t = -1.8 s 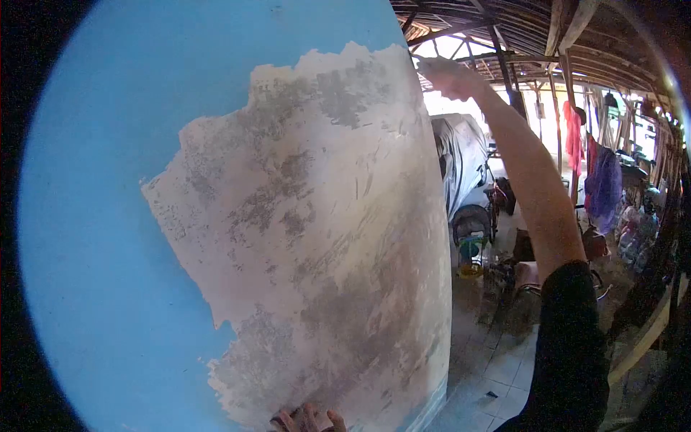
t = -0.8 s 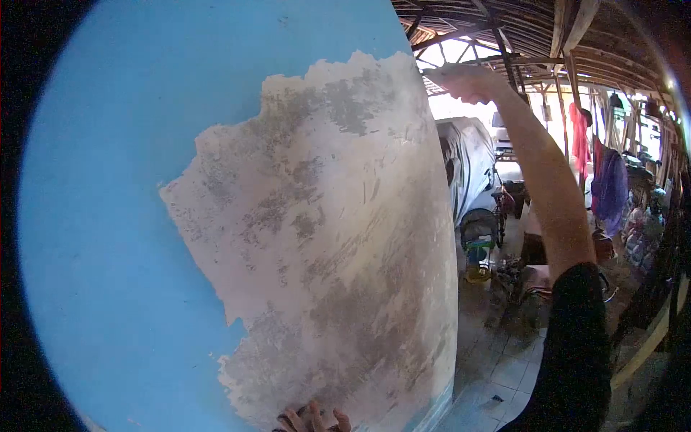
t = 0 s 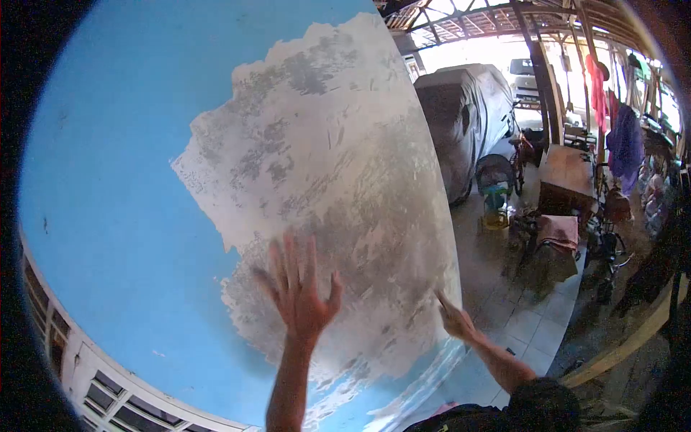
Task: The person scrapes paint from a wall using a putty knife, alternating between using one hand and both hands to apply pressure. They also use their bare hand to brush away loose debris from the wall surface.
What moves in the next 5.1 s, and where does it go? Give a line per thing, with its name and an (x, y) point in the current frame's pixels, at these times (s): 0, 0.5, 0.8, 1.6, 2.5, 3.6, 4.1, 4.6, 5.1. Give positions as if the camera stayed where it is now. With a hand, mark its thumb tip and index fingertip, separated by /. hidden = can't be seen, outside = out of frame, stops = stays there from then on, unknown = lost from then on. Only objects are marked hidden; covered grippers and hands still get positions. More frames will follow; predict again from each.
metal putty knife with dark handle: (444, 302) (514, 393) (524, 428) (531, 391) (283, 253) (231, 240) (264, 247) (242, 233) (231, 210)
left hand: (333, 274)/(309, 241) (393, 92)/(387, 59) (417, 106)/(409, 93) (424, 264)/(426, 237) (335, 373)/(305, 361) (339, 376)/(317, 362) (326, 391)/(300, 378) stops
right hand: (444, 310)/(440, 293) (508, 395)/(514, 382) (516, 427)/(525, 418) (524, 389)/(526, 382) (292, 266)/(265, 241) (255, 265)/(227, 236) (275, 258)/(247, 231) (253, 246)/(226, 221) (252, 234)/(226, 207)

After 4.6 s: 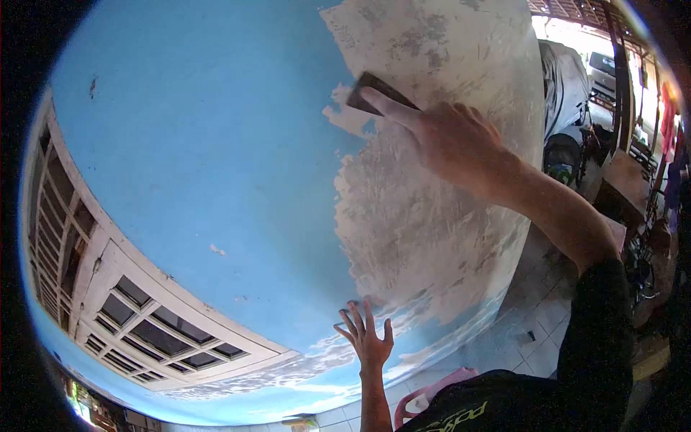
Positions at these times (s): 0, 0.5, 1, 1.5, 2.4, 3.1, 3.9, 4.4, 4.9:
metal putty knife with dark handle: (393, 106) (383, 80) (391, 72) (358, 42) (351, 28) (386, 98) (411, 137) (419, 136) (421, 131)
left hand: (390, 320)/(363, 300) (391, 321)/(365, 301) (393, 322)/(363, 303) (393, 321)/(365, 301) (382, 322)/(348, 306) unknown
right hand: (403, 123)/(375, 89) (403, 111)/(376, 76) (405, 88)/(369, 53) (394, 76)/(361, 47) (372, 48)/(342, 20) (400, 125)/(375, 88) (426, 162)/(395, 124) (427, 155)/(397, 116) (428, 150)/(403, 113)

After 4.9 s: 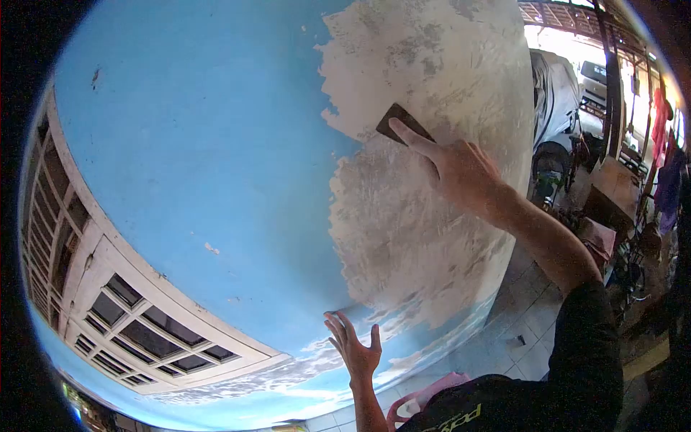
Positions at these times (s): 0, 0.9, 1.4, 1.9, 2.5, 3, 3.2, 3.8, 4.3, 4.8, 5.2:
metal putty knife with dark handle: (415, 135) (335, 124) (295, 52) (306, 80) (339, 53) (357, 22) (359, 19) (435, 34) (435, 36) (429, 5) outside
left hand: (377, 326)/(339, 310) (342, 124)/(320, 99) (314, 74)/(294, 40) (319, 83)/(297, 55) (347, 61)/(332, 33) (368, 41)/(349, 11) (369, 32)/(347, 6) (449, 71)/(425, 21) (403, 100)/(384, 42) (350, 116)/(336, 82) (346, 118)/(340, 91)
right hand: (421, 154)/(398, 118) (445, 72)/(463, 29) (432, 85)/(432, 59) (434, 93)/(435, 72) (435, 98)/(437, 76) (436, 102)/(438, 83) (440, 100)/(441, 83) (459, 46)/(433, 29) (446, 61)/(434, 28) (445, 27)/outside (440, 8)/outside

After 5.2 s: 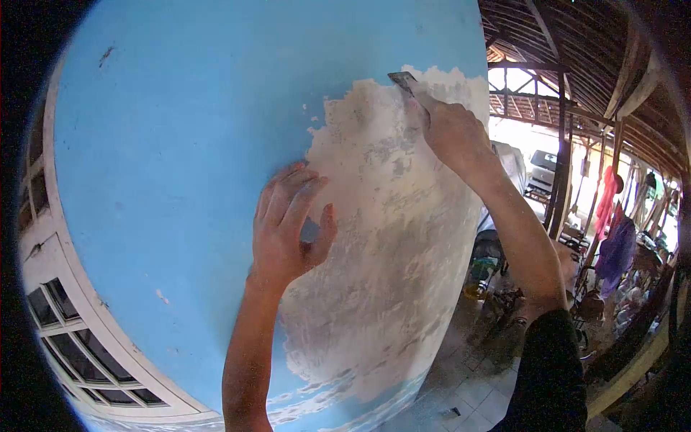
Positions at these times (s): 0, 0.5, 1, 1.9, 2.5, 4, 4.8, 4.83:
metal putty knife with dark handle: (413, 92) (413, 101) (410, 95) (401, 89) (405, 83) (425, 95) (433, 92) (431, 94)
left hand: (322, 206)/(325, 181) (324, 206)/(326, 184) (326, 209)/(324, 189) (325, 208)/(326, 188) (324, 211)/(327, 190) (327, 214)/(330, 196) (328, 219)/(327, 202) (328, 219)/(327, 203)
right hand: (425, 114)/(422, 92) (432, 126)/(420, 100) (437, 122)/(436, 118) (422, 114)/(425, 113) (423, 107)/(422, 105) (445, 110)/(440, 104) (444, 103)/(438, 88) (444, 106)/(439, 91)

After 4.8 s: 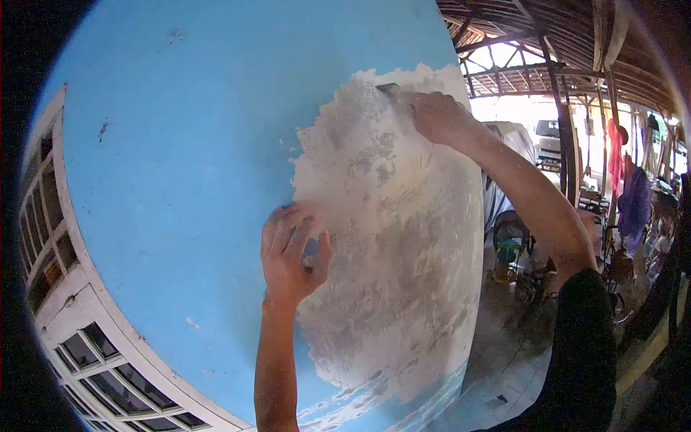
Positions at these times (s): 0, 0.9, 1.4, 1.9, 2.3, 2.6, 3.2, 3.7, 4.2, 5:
metal putty knife with dark handle: (399, 96) (395, 79) (396, 104) (381, 84) (367, 82) (362, 86) (348, 91) (350, 119) (345, 134) (330, 103)
left hand: (320, 235)/(316, 220) (324, 234)/(322, 221) (325, 233)/(325, 218) (321, 261)/(321, 249) (321, 283)/(319, 270) (313, 303)/(309, 289) (302, 317)/(300, 306) (292, 323)/(289, 313) (300, 321)/(297, 312) (290, 333)/(287, 323)
right hand: (414, 105)/(407, 92) (411, 89)/(403, 77) (407, 111)/(397, 94) (400, 94)/(390, 84) (391, 102)/(392, 99) (382, 105)/(381, 97) (377, 117)/(368, 107) (370, 134)/(363, 119) (371, 145)/(357, 129) (357, 125)/(343, 107)

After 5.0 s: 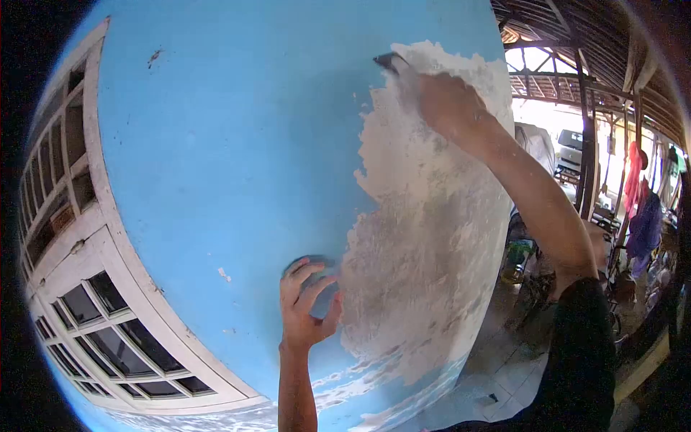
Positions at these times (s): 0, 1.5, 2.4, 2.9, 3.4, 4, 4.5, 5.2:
metal putty knife with dark handle: (403, 71) (406, 99) (399, 98) (392, 81) (378, 199) (360, 321) (366, 271) (393, 261)
left hand: (332, 292)/(332, 280) (344, 292)/(341, 279) (344, 293)/(340, 280) (332, 298)/(329, 285) (332, 292)/(330, 281) (357, 313)/(367, 318) (371, 239)/(373, 265) (388, 231)/(398, 255)
right hand: (427, 95)/(413, 77) (432, 126)/(412, 97) (420, 116)/(411, 105) (405, 102)/(395, 81) (405, 144)/(392, 124) (423, 327)/(417, 297) (430, 257)/(442, 235) (430, 266)/(436, 246)

